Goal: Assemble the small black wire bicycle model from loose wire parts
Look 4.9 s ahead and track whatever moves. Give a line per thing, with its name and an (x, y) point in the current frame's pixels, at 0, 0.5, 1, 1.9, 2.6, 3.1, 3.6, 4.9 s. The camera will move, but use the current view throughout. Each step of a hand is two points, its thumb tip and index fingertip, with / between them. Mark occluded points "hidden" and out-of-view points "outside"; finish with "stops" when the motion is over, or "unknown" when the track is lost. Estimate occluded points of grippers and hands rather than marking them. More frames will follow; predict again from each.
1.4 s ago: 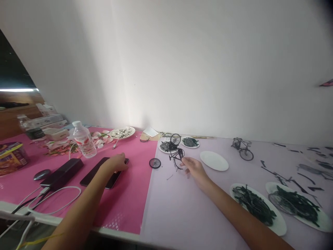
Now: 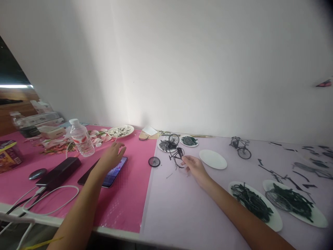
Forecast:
small black wire bicycle model: (176, 152) (175, 153) (174, 153) (174, 154) (173, 154) (173, 155) (172, 156) (169, 147)
right hand: (183, 156)/(182, 160) (182, 157)/(182, 160) (182, 157)/(181, 161) (182, 157)/(181, 161) (181, 158)/(181, 162) (181, 158)/(181, 162) (181, 158)/(181, 162) (175, 153)/(175, 158)

